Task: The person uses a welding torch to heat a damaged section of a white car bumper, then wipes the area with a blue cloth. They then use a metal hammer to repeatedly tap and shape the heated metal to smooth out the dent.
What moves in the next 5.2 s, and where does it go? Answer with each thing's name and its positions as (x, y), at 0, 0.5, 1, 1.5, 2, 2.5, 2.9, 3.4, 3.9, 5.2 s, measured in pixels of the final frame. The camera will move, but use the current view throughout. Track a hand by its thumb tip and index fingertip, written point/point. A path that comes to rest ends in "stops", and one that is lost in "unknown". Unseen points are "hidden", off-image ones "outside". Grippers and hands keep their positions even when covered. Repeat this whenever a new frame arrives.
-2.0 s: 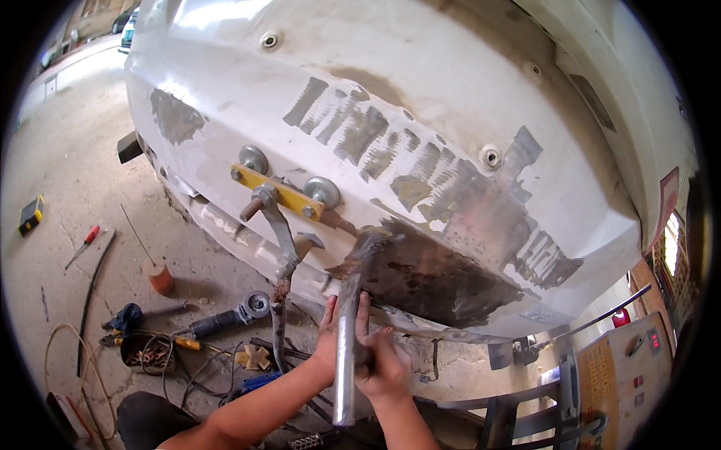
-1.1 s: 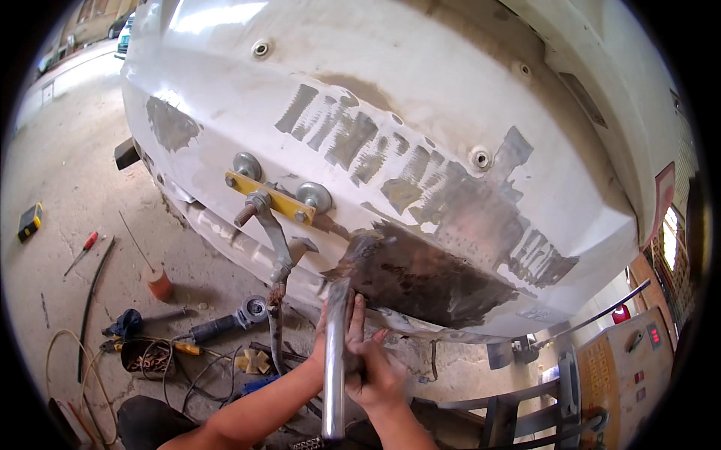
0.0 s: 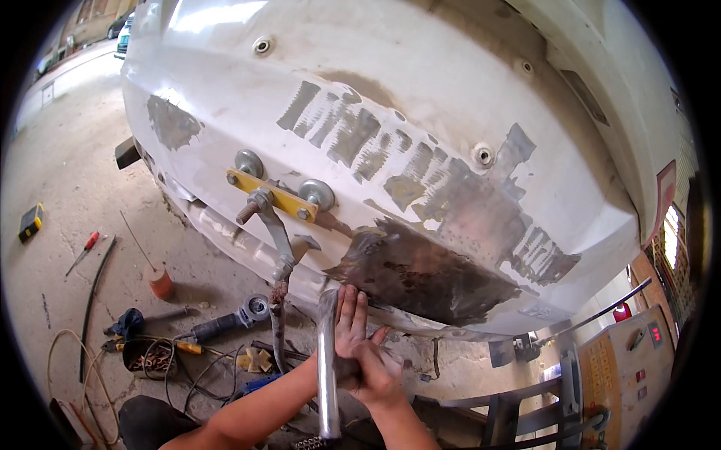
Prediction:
metal body hammer: (328, 366) (322, 357) (334, 355) (338, 348) (336, 363) (334, 366) (339, 383) (351, 410) (353, 409) (330, 356)
left hand: (382, 329)/(358, 294) (380, 330)/(358, 294) (379, 330)/(357, 294) (381, 330)/(360, 295) (381, 331)/(362, 296) (376, 331)/(360, 296) (390, 320)/(359, 280) (413, 314)/(380, 272) (405, 330)/(380, 289) (381, 326)/(350, 285)
right hand: (326, 366)/(352, 347) (320, 366)/(344, 343) (332, 364)/(357, 352) (335, 358)/(359, 345) (334, 360)/(359, 347) (333, 359)/(358, 346) (335, 391)/(361, 371) (348, 417)/(365, 386) (357, 430)/(372, 398) (329, 360)/(353, 344)

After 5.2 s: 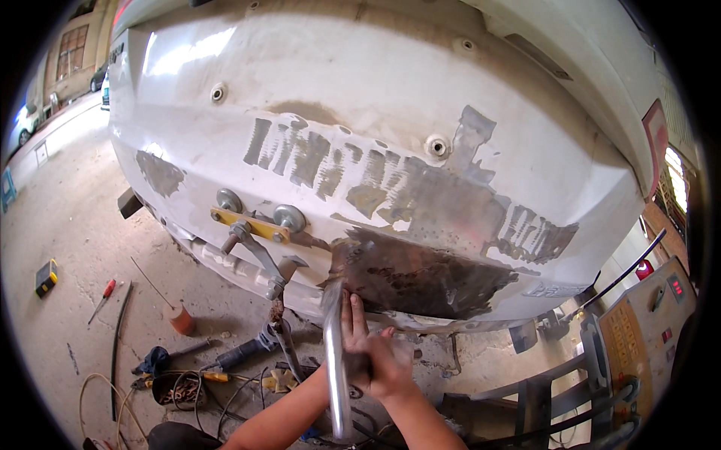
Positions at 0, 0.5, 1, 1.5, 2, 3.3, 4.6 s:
metal body hammer: (336, 365) (320, 379) (335, 361) (348, 353) (352, 346) (324, 377) (218, 366)
left hand: (390, 330)/(351, 295) (390, 333)/(347, 296) (388, 331)/(347, 296) (386, 333)/(352, 297) (388, 333)/(348, 298) (388, 337)/(352, 302) (231, 395)/(256, 380)
right hand: (333, 368)/(359, 351) (331, 385)/(352, 358) (337, 374)/(361, 360) (343, 365)/(367, 349) (349, 360)/(374, 342) (332, 386)/(360, 362) (326, 271)/(359, 224)

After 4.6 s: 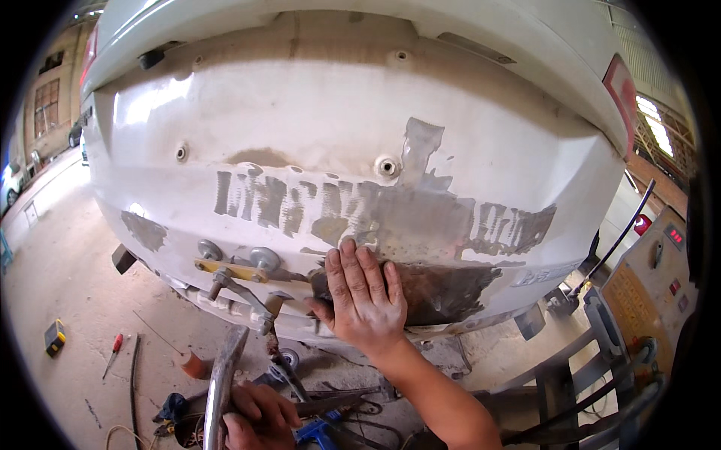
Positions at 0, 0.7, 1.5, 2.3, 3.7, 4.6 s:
metal body hammer: (220, 399) (239, 399) (253, 395) (242, 398) (282, 388) (391, 405)
left hand: (235, 424)/(256, 408) (241, 435)/(275, 427) (254, 431)/(290, 421) (233, 420)/(276, 423) (292, 375)/(311, 387) (349, 324)/(401, 320)
right hand: (311, 299)/(332, 251) (316, 310)/(333, 258) (350, 324)/(395, 277) (392, 288)/(472, 260) (334, 358)/(371, 322) (388, 402)/(386, 387)

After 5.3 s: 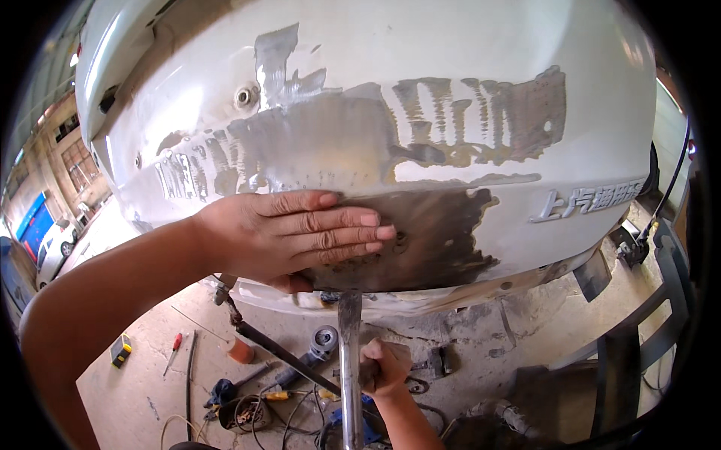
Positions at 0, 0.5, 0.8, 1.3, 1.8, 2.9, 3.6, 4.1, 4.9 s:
metal body hammer: (351, 371) (362, 362) (366, 362) (355, 368) (347, 384) (369, 365) (361, 390) (369, 385) (355, 360)
right hand: (352, 366)/(368, 361) (350, 367)/(371, 351) (355, 347)/(375, 349) (357, 348)/(372, 360) (352, 355)/(362, 362) (358, 359)/(379, 354) (361, 384)/(373, 376) (363, 372)/(375, 371) (360, 351)/(369, 355)

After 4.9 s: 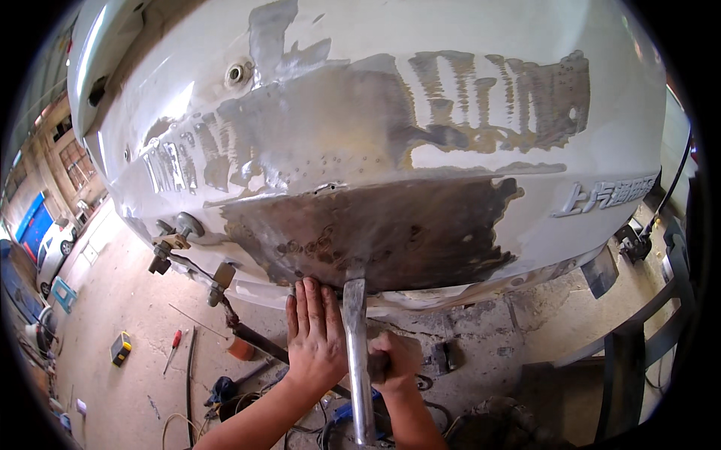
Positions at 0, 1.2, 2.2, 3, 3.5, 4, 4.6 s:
metal body hammer: (359, 362) (359, 368) (354, 395) (356, 390) (360, 378) (230, 433) (182, 370)
left hand: (355, 331)/(320, 290) (353, 332)/(322, 290) (351, 332)/(319, 289) (348, 334)/(320, 289) (355, 349)/(320, 292) outside (247, 425)/(243, 424)
right hand: (366, 352)/(375, 357) (361, 353)/(376, 361) (363, 359)/(374, 367) (364, 377)/(378, 369) (355, 370)/(373, 361) (351, 399)/(349, 363) (390, 230)/(495, 208)

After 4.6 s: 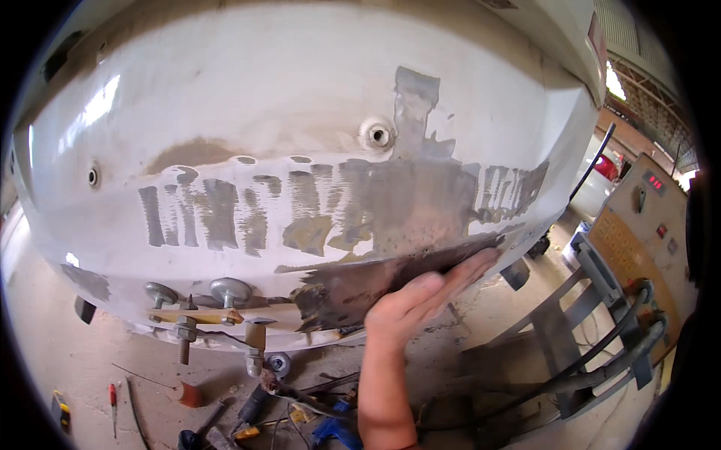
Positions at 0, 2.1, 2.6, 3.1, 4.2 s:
right hand: (440, 271)/(489, 250) (296, 339)/(322, 297) (270, 324)/(293, 256) (313, 356)/(317, 321) (327, 327)/(320, 270)

